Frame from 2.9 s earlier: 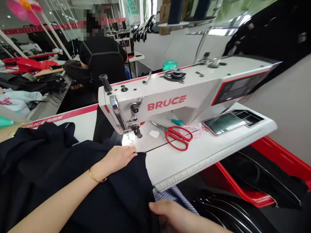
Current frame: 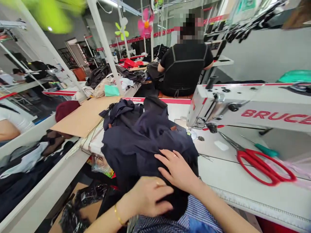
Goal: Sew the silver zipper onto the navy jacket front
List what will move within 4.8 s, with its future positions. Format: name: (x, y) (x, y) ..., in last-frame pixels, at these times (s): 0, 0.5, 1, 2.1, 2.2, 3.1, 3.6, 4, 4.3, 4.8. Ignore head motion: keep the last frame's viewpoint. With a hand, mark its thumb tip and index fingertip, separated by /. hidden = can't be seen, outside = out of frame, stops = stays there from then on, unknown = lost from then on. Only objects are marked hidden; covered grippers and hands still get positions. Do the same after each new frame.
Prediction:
navy jacket front panel: (148, 152) (148, 158) (155, 154) (167, 151) (171, 148) (163, 139) (168, 140) (165, 141) (165, 141) (163, 138)
left hand: (166, 200)/(168, 186) (110, 131)/(107, 129) (127, 127)/(125, 124) (149, 120)/(148, 121) (163, 110)/(164, 109) (184, 136)/(182, 138) (186, 134)/(181, 139) (185, 135)/(182, 138) (184, 135)/(183, 137) (187, 141)/(190, 140)
right hand: (162, 168)/(155, 157) (154, 141)/(154, 134) unknown

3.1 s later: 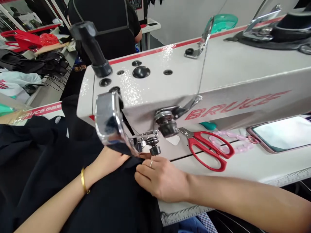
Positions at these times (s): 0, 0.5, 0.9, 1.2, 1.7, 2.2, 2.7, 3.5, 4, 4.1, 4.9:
navy jacket front panel: (92, 188) (97, 191) (93, 197) (93, 195) (87, 192) (94, 185) (88, 187) (83, 203) (89, 188) (89, 186) (92, 186)
left hand: (131, 149)/(130, 151) (130, 148)/(128, 154) (130, 148)/(130, 150) (130, 148)/(131, 148) (134, 161)/(137, 155) (135, 151)/(137, 149) (134, 152)/(134, 151) (129, 165)/(133, 163) (129, 166)/(135, 161) (129, 166)/(136, 160) (129, 156)/(134, 150)
right hand: (141, 177)/(143, 179) (143, 185)/(141, 184) (146, 183)/(146, 185) (144, 169)/(143, 167) (139, 167)/(142, 159) (139, 160)/(144, 150) (148, 134)/(155, 145) (142, 184)/(140, 182) (146, 185)/(146, 184) (144, 190)/(150, 184) (144, 157)/(145, 150)

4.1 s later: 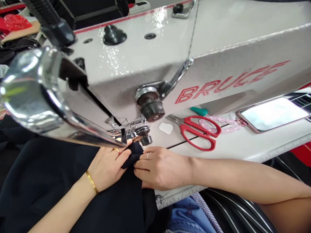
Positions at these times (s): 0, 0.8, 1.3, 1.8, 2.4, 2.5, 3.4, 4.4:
navy jacket front panel: (80, 184) (84, 183) (90, 186) (74, 186) (84, 183) (85, 183) (66, 187) (69, 178)
left hand: (123, 159)/(130, 153) (122, 149)/(127, 143) (114, 150)/(124, 147) (133, 159)/(137, 148) (123, 149)/(128, 145) (124, 151)/(128, 148) (125, 156)/(131, 150) (128, 154)/(135, 149)
right hand: (139, 181)/(144, 174) (138, 149)/(138, 142) (142, 161)/(142, 163) (144, 164)/(147, 165) (140, 154)/(143, 158) (136, 158)/(138, 160) (144, 161)/(146, 164) (142, 157)/(141, 159)

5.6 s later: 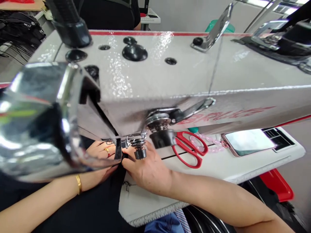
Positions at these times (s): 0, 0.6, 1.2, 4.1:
navy jacket front panel: (73, 201) (55, 163) (48, 173) outside
left hand: (117, 159)/(123, 157) (115, 146)/(115, 147) (111, 148)/(114, 145) unknown
right hand: (129, 163)/(128, 164) (128, 155)/(128, 155) (126, 156)/(124, 153) outside

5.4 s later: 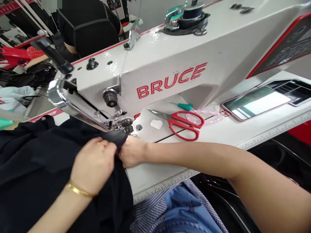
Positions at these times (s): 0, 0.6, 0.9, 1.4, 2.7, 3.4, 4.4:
navy jacket front panel: (66, 178) (70, 169) (71, 170) (68, 172) (68, 174) (73, 171) (73, 176)
left hand: (107, 147)/(111, 151) (121, 153)/(127, 146) (126, 150)/(130, 143) (114, 148)/(120, 141) (127, 158)/(131, 151) (118, 147)/(122, 141) (129, 180)/(132, 173)
right hand: (121, 163)/(119, 157) (133, 173)/(133, 169) (133, 168)/(132, 166) (134, 171)/(128, 161) (132, 183)/(133, 181) (126, 177)/(128, 177) (142, 217)/(145, 214)

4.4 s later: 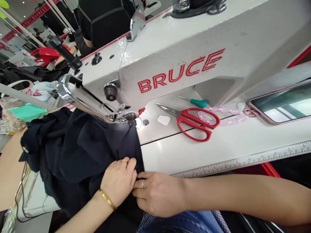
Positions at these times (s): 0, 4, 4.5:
navy jacket front panel: (85, 159) (93, 150) (88, 155)
left hand: (131, 169)/(135, 163) (116, 101)/(111, 92) (55, 154)/(64, 144)

